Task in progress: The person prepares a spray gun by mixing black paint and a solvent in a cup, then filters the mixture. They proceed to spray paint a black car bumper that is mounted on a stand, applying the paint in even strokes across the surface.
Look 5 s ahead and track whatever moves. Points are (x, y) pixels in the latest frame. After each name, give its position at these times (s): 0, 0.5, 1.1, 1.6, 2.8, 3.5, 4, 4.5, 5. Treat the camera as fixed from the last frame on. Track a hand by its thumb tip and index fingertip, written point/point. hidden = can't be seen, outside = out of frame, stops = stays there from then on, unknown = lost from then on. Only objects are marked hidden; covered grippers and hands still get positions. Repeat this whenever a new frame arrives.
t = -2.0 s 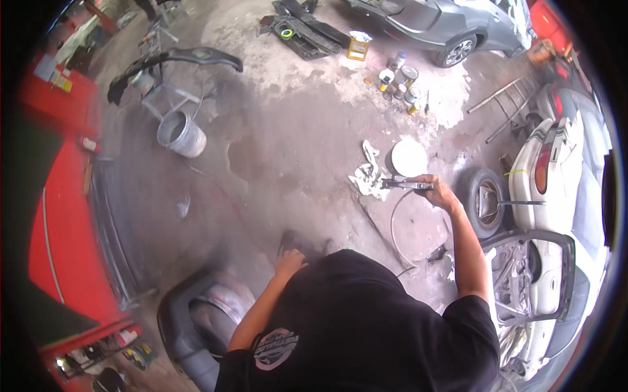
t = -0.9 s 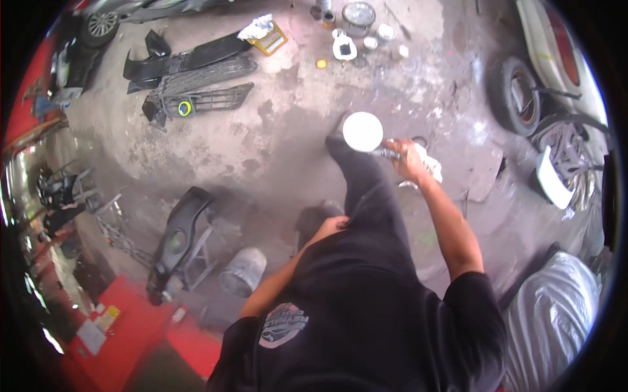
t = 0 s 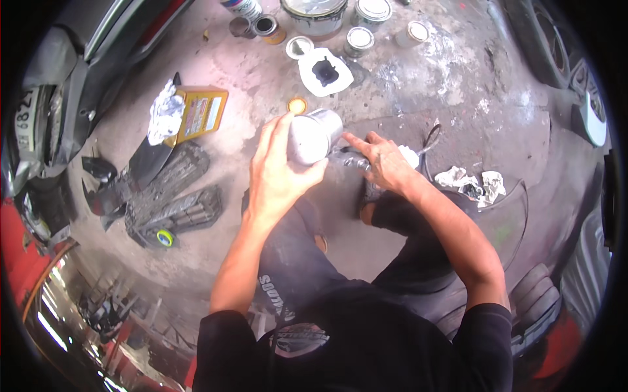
metal spray gun with cup: (339, 152) (323, 151) (315, 163) (310, 163) (339, 141) (341, 141) (338, 138) (331, 140) (320, 138)
round metal cup lid: (305, 140) (294, 136) (282, 141) (278, 138) (303, 3) (308, 6) stops
white paper paint strainer: (325, 73) (325, 73) (325, 73) (325, 73) (325, 73) (326, 71) (292, 59) (310, 110) (303, 110)
left hand: (320, 162)/(290, 112) (305, 156)/(285, 114) (284, 168)/(276, 123) (274, 157)/(273, 121) (308, 10)/outside (311, 65)/(301, 57) (269, 58)/(270, 57) (286, 101)/(287, 100) (289, 109)/(288, 107)
right hand: (370, 167)/(346, 136) (347, 163)/(328, 142) (332, 168)/(319, 150) (330, 168)/(318, 151) (348, 156)/(344, 137) (350, 156)/(347, 139) (348, 154)/(345, 138) (337, 146)/(329, 128) (332, 146)/(318, 128)

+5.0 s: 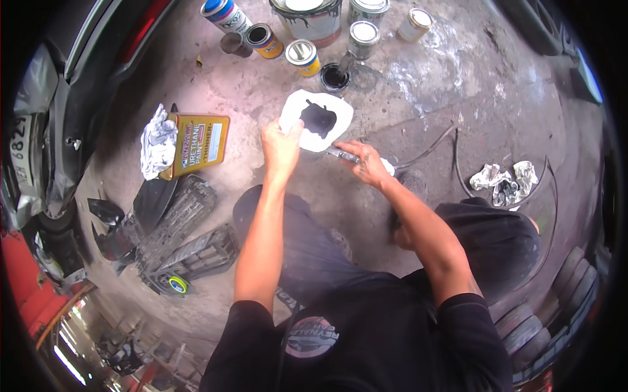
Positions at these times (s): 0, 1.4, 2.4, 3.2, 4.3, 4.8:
open black paint can with stir stick: (335, 78) (339, 73) (345, 87) (347, 85) (345, 89) (336, 60)
left hand: (300, 122)/(299, 120) (299, 122)/(300, 121) (305, 112)/(308, 111) (304, 112)/(308, 112) (303, 113)/(308, 112) (303, 115)/(305, 116)
right hand: (353, 163)/(336, 145) (346, 88)/(334, 51) (354, 93)/(327, 90) (344, 99)/(331, 92) (370, 103)/(331, 73) (340, 73)/(334, 40)

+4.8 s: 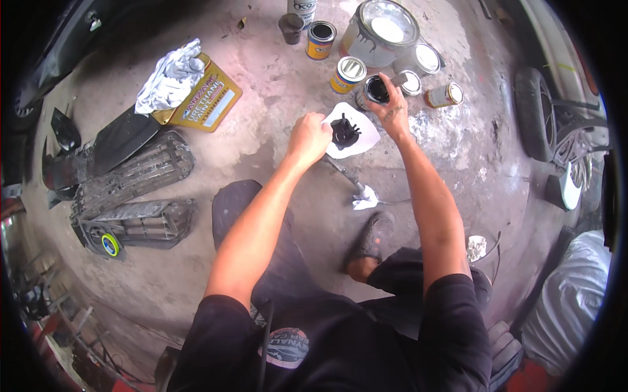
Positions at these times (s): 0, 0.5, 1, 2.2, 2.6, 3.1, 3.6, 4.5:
metal spray gun with cup: (339, 168) (339, 168) (336, 169) (334, 174) (323, 165) (311, 158) (309, 158) (306, 158)
white paper paint strainer: (348, 131) (346, 130) (343, 135) (321, 137) (306, 131) (286, 133) (281, 135) (278, 136)
gold urethane thinner tin: (203, 98) (203, 98) (203, 98) (200, 95) (229, 100) (263, 142) (279, 154) (276, 162)
crumpled white rag: (171, 78) (171, 78) (171, 78) (166, 101) (191, 107) (256, 144) (239, 71) (236, 75)
left hand: (325, 124)/(323, 126) (323, 124)/(322, 127) (324, 131)/(320, 130) (172, 115)/(170, 76) (161, 134)/(216, 91) (237, 141)/(272, 132) (258, 146)/(266, 136) (261, 160)/(266, 136)
right hand: (368, 104)/(381, 74) (384, 146)/(380, 116) (341, 183)/(339, 165) (336, 185)/(329, 164) (337, 187)/(322, 161) (316, 186)/(311, 164) (312, 185)/(308, 164) (311, 185)/(306, 164)

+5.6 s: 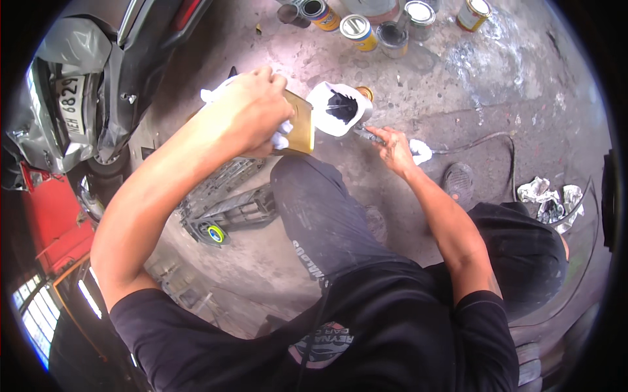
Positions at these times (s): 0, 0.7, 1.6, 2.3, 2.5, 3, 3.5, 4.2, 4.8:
metal spray gun with cup: (361, 126) (378, 135) (382, 138) (371, 129) (371, 127) (372, 127) (382, 124) (376, 116) (377, 107)
white paper paint strainer: (337, 108) (354, 102) (342, 105) (326, 104) (332, 96) (384, 24) stops
gold urethane thinner tin: (286, 124) (259, 102) (248, 103) stops
crumpled white rag: (278, 132) (235, 115) (226, 130) stops
left hand: (253, 136)/(278, 117) (244, 129)/(228, 95) (322, 112)/(329, 116) (306, 109)/(312, 109) (312, 105)/(319, 105) (361, 27)/(364, 33) (277, 84)/(262, 71) outside outside
right hand: (382, 148)/(367, 128) (391, 145)/(375, 127) (383, 147)/(377, 129) (396, 154)/(373, 129) (391, 150)/(375, 129) (391, 151)/(383, 132) (391, 147)/(386, 128) (389, 138)/(387, 120) (392, 132)/(388, 114)

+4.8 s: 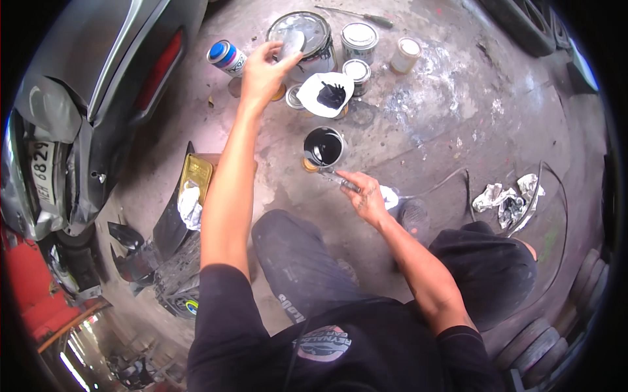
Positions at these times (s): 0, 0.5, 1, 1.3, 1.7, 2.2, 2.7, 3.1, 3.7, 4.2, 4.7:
metal spray gun with cup: (329, 170) (331, 160) (329, 166) (326, 169) (321, 176) (319, 192) (319, 186) (317, 196) (338, 210) (340, 220) (307, 198)
round metal cup lid: (291, 46) (315, 135) (317, 144) (313, 145) (314, 163) (297, 176) (309, 160) (303, 171) (326, 184) (334, 193) (276, 166)
crumpled white rag: (190, 206) (190, 206) (190, 206) (190, 206) (190, 206) (190, 206) (199, 205) (249, 198) (281, 196) (236, 200) (198, 187)
left hand: (299, 58)/(283, 46) (316, 161)/(305, 127) (318, 168)/(307, 138) (314, 159)/(297, 125) (323, 135)/(314, 108) (293, 148)/(274, 119) (202, 214)/(200, 201) (245, 195)/(236, 183) (284, 162)/(290, 161) (239, 181)/(237, 176) (183, 184)/(167, 167)
right hand: (346, 190)/(340, 173) (343, 183)/(339, 165) (341, 187)/(335, 170) (351, 193)/(334, 170) (347, 200)/(327, 179) (336, 206)/(322, 189) (335, 200)/(326, 184) (334, 208)/(323, 192) (351, 222)/(339, 207) (359, 234)/(349, 218) (339, 222)/(322, 198)

